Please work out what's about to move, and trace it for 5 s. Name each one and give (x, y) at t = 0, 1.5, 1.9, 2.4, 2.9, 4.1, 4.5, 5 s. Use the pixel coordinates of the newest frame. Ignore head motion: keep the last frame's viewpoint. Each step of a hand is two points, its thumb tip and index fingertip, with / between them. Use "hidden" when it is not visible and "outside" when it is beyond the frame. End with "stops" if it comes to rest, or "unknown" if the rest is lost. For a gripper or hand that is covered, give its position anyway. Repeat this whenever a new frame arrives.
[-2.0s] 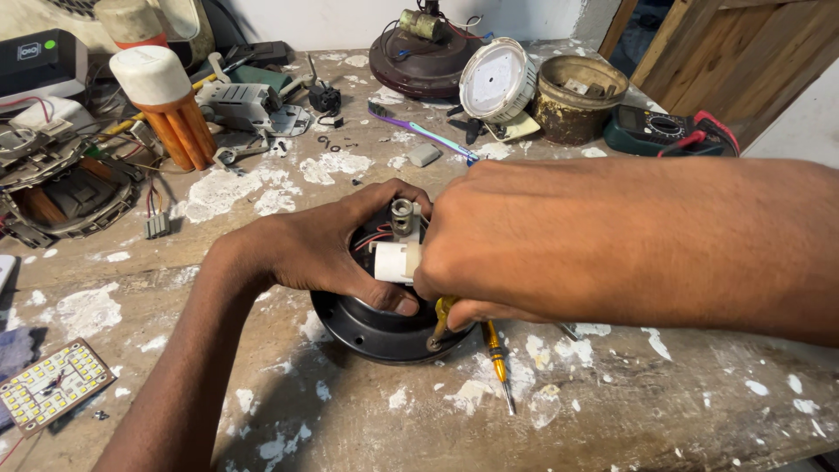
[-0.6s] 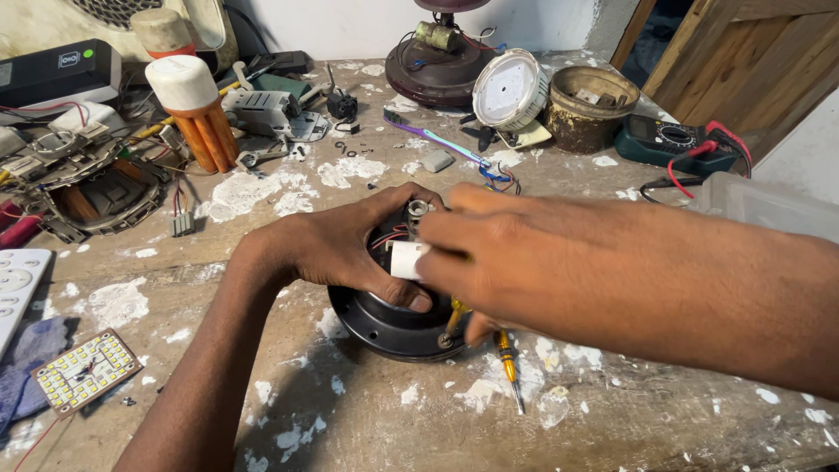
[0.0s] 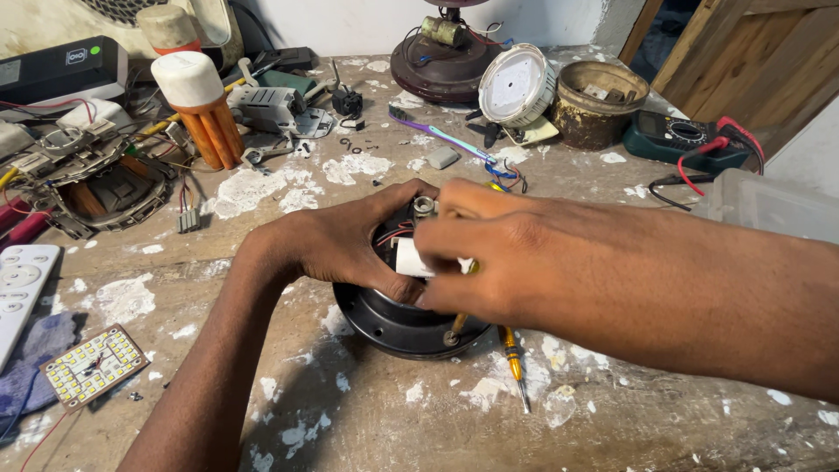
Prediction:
short yellow-handled screwdriver: (469, 291) (484, 276) (479, 279) (510, 273) (506, 263) (483, 337) (500, 338) (504, 322)
right hand: (520, 301)/(454, 294) (502, 322)/(498, 277) (457, 335)/(432, 283) (495, 303)/(480, 228) (512, 286)/(479, 199) (466, 358)/(455, 324) (477, 365)/(444, 323) (467, 348)/(475, 322)

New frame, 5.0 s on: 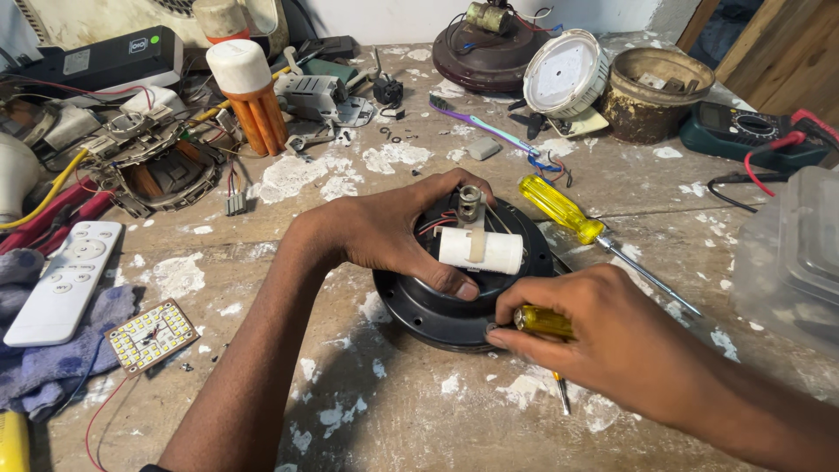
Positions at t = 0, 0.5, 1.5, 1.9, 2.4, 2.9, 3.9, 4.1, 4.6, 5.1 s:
short yellow-handled screwdriver: (545, 323) (572, 300) (550, 324) (555, 327) (555, 327) (546, 328) (554, 333) (554, 334) (550, 327) (538, 353)
right hand: (506, 346)/(515, 320) (512, 335)/(550, 325) (502, 349)/(496, 319) (510, 346)/(486, 332) (505, 348)/(500, 321) (504, 346)/(496, 322) (508, 347)/(485, 320) (502, 356)/(489, 317) (509, 347)/(493, 325) (525, 365)/(490, 327)

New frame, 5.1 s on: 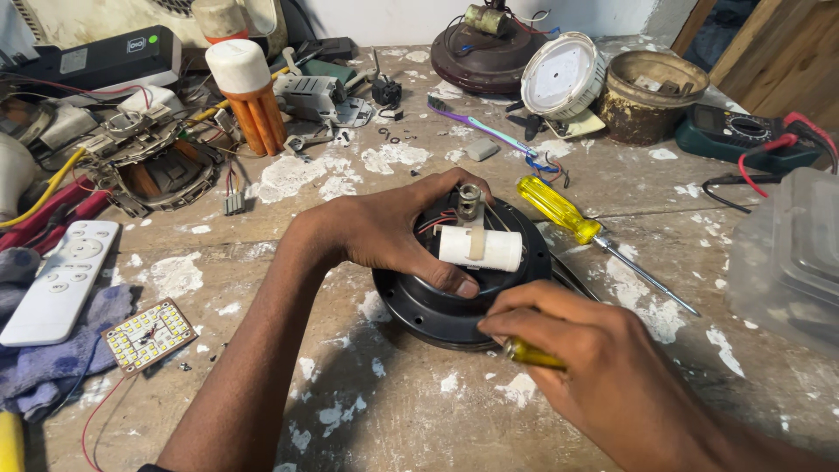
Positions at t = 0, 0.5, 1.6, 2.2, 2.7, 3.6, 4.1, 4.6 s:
short yellow-handled screwdriver: (537, 354) (539, 345) (536, 339) (537, 349) (577, 340) (690, 304) (608, 272) (594, 264)
left hand: (466, 299)/(487, 199) (465, 299)/(487, 199) (465, 299)/(485, 200) (465, 300)/(485, 197) (463, 300)/(484, 198) (455, 303)/(477, 205) (453, 304)/(480, 199) (415, 229)/(454, 154)
right hand: (524, 366)/(490, 328) (528, 363)/(489, 325) (517, 360)/(492, 321) (501, 368)/(491, 317) (521, 344)/(495, 316) (665, 324)/(667, 297) (549, 298)/(551, 223) (547, 300)/(520, 206)

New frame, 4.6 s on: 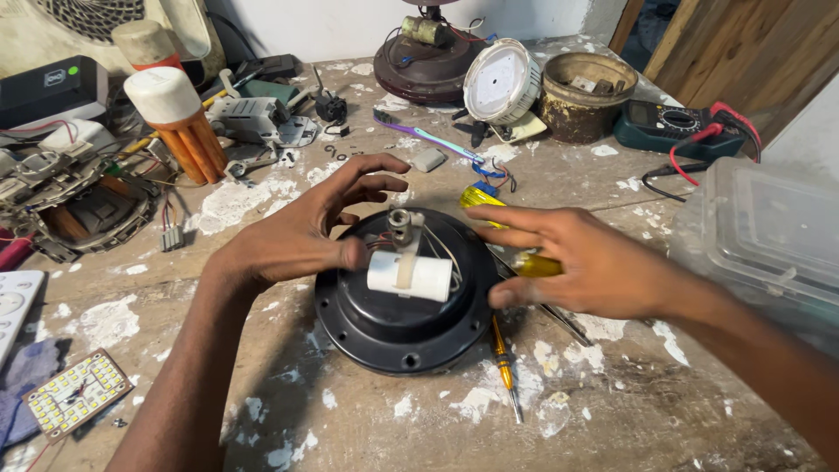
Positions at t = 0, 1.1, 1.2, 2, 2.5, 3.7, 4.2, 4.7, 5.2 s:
short yellow-handled screwdriver: (540, 266) (527, 243) (522, 237) (487, 253) (503, 257) (512, 252) (504, 256) (480, 262) (477, 258)
left hand: (348, 252)/(396, 167) (339, 173)/(397, 210) (351, 175)/(396, 210) (376, 180)/(395, 214) (388, 186)/(398, 212) (387, 183)/(407, 210) (392, 173)/(420, 206) (395, 181)/(404, 218) (395, 180)/(393, 231)
right hand: (497, 306)/(467, 213) (504, 230)/(494, 249) (518, 212)/(508, 240) (451, 211)/(460, 251) (471, 235)/(492, 284) (480, 230)/(474, 248) (479, 253)/(487, 274) (479, 196)/(472, 255) (474, 191)/(455, 247)

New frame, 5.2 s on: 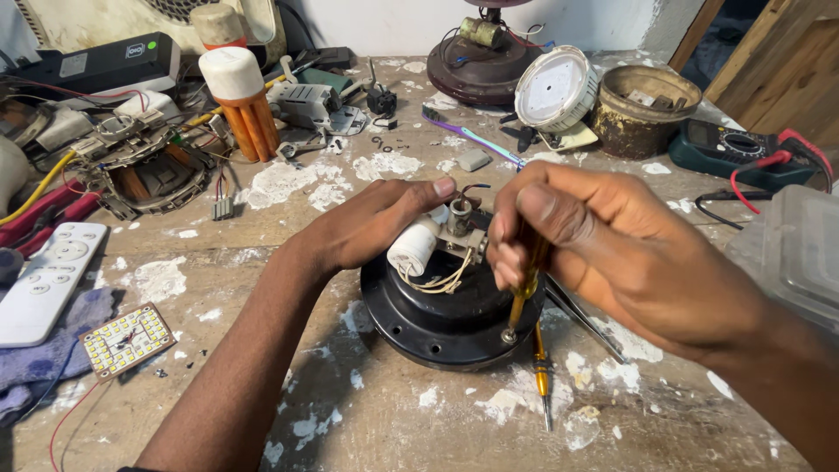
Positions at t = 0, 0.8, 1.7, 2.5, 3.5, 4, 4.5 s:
short yellow-handled screwdriver: (530, 260) (543, 280) (513, 270) (512, 267) (510, 263) (515, 282) (541, 263)
left hand: (444, 177)/(432, 228) (449, 209)/(474, 204) (429, 204)/(453, 205) (429, 206)/(453, 203) (433, 206)/(459, 203) (434, 204)/(457, 205) (431, 200)/(452, 195)
right hand: (536, 192)/(506, 247) (556, 203)/(584, 275) (545, 232)/(492, 239) (515, 251)/(515, 223) (547, 234)/(494, 248) (554, 247)/(499, 281) (532, 246)/(533, 261)

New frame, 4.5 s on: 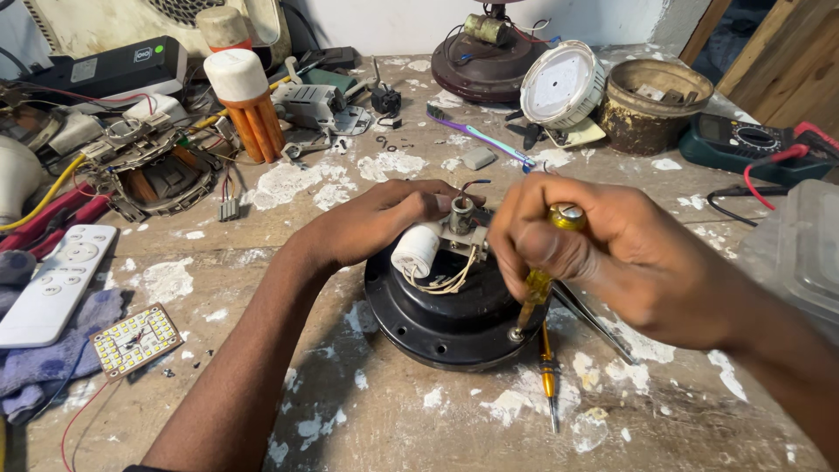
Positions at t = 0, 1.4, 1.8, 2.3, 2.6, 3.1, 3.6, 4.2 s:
short yellow-handled screwdriver: (547, 262) (540, 247) (518, 254) (534, 262) (523, 253) (516, 251) (515, 265) (521, 262)
right hand: (537, 245)/(538, 261) (547, 244)/(535, 189) (508, 280)/(476, 197) (544, 274)/(499, 245) (492, 298)/(487, 220) (504, 284)/(469, 210) (503, 320)/(477, 250) (530, 293)/(479, 238)

